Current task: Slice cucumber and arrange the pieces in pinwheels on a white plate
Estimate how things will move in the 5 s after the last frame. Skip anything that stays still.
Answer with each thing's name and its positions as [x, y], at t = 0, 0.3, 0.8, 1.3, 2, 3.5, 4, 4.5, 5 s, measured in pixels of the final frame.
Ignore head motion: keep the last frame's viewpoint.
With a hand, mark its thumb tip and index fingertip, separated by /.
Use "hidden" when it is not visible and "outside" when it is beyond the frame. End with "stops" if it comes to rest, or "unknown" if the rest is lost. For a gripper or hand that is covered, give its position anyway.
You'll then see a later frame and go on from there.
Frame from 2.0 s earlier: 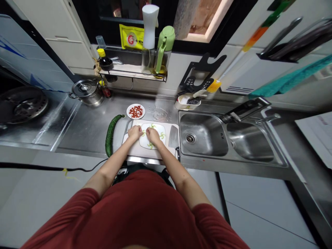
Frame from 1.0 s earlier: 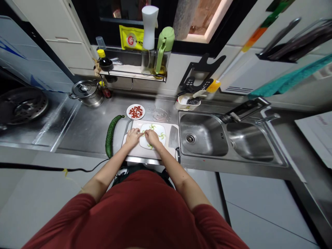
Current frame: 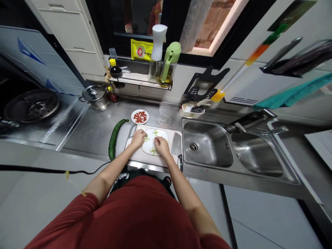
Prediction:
small red chili piece: hidden hidden hidden hidden [136, 119] [154, 122] [153, 125] [153, 130] [155, 131]
left hand: [144, 137]/[147, 137] [136, 125]/[137, 124] [133, 117]/[134, 117] [134, 117]/[134, 118] [136, 120]/[137, 118] [154, 123]/[153, 120] [152, 125]/[152, 121] [152, 130]/[153, 128] [155, 131]/[154, 130]
right hand: [156, 141]/[154, 139] [161, 142]/[158, 142] [162, 144]/[160, 143] [162, 142]/[159, 142] [159, 139]/[157, 139] [156, 123]/[155, 124] [159, 126]/[158, 127] [159, 132]/[158, 133] [158, 132]/[158, 133]

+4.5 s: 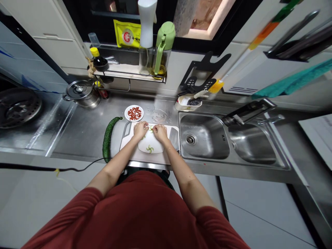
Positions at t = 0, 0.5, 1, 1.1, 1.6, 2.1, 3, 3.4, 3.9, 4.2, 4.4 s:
left hand: [148, 128]/[148, 125] [151, 128]/[150, 127] [151, 128]/[150, 127] [151, 128]/[150, 127] [151, 128]/[150, 127] [151, 128]/[150, 127] [144, 128]/[143, 126] [132, 118]/[132, 116] [128, 115]/[128, 114] stops
right hand: [154, 129]/[153, 130] [154, 129]/[153, 130] [154, 129]/[154, 130] [154, 129]/[154, 130] [154, 128]/[154, 129] [154, 129]/[154, 129] [159, 134]/[158, 135] [159, 139]/[159, 141] stops

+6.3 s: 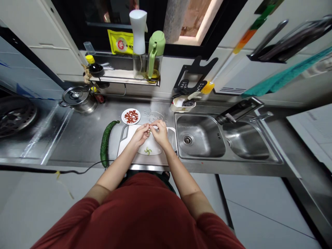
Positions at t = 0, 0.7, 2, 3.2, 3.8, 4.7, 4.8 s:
small red chili piece: [149, 125] [151, 131] [158, 140] [159, 140] [159, 140] hidden hidden
left hand: [150, 125]/[149, 125] [151, 134]/[151, 131] [154, 142]/[159, 141] [155, 142]/[159, 141] [155, 141]/[157, 140] [136, 126]/[137, 123] [130, 122]/[130, 119]
right hand: [151, 126]/[150, 126] [160, 133]/[159, 134] [161, 140]/[160, 140] [161, 139]/[161, 139] [161, 139]/[162, 139] [158, 141]/[158, 140] [158, 141]/[159, 141]

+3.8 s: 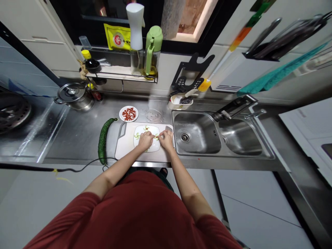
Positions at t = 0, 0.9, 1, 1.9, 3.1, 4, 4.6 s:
small red chili piece: hidden hidden hidden hidden hidden [137, 121] [143, 126]
left hand: [152, 138]/[155, 137] [134, 123]/[135, 120] [128, 120]/[128, 117] [123, 116]/[123, 117] [121, 114]/[121, 115] [140, 124]/[137, 120] [143, 127]/[141, 124]
right hand: [159, 136]/[160, 136] [155, 137]/[156, 137] [156, 137]/[156, 137] [160, 139]/[160, 139] [158, 138]/[158, 138] [150, 130]/[150, 130] [145, 128]/[144, 128]

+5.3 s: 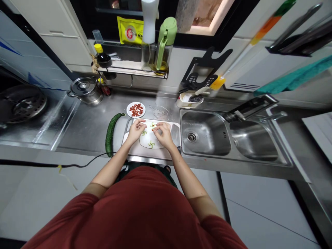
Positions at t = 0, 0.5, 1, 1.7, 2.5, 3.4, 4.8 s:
small red chili piece: [146, 125] [149, 141] [150, 142] stops
left hand: [146, 126]/[145, 122] [148, 141]/[149, 139] [149, 142]/[149, 140] [151, 144]/[150, 141] [151, 143]/[150, 141] [150, 140]/[149, 138] [131, 112]/[131, 112]
right hand: [154, 131]/[154, 132] [153, 143]/[154, 144] [153, 143]/[153, 145] [154, 143]/[154, 143] [153, 144]/[154, 143] [156, 141]/[156, 141] [161, 142]/[160, 142]

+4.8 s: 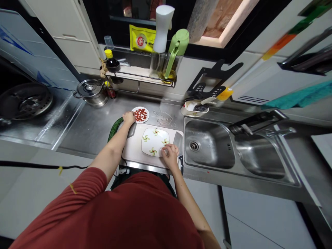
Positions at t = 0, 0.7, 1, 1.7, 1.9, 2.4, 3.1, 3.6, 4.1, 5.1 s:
small red chili piece: hidden hidden hidden hidden hidden [137, 114] [149, 119] [152, 123] [151, 125] [144, 136]
left hand: [134, 116]/[135, 116] [134, 114]/[133, 115] [133, 115]/[133, 115] [134, 115]/[132, 115] [133, 115]/[132, 115] [137, 115]/[137, 115] [149, 120]/[148, 118] [151, 126]/[150, 123] [150, 127]/[150, 124] [143, 136]/[142, 132]
right hand: [163, 150]/[163, 150] [164, 150]/[163, 151] [163, 150]/[163, 150] [163, 150]/[163, 150] [162, 149]/[162, 149] [153, 140]/[152, 141] [155, 124]/[154, 124] [153, 125]/[152, 124] [153, 126]/[151, 126] [149, 138]/[148, 139]

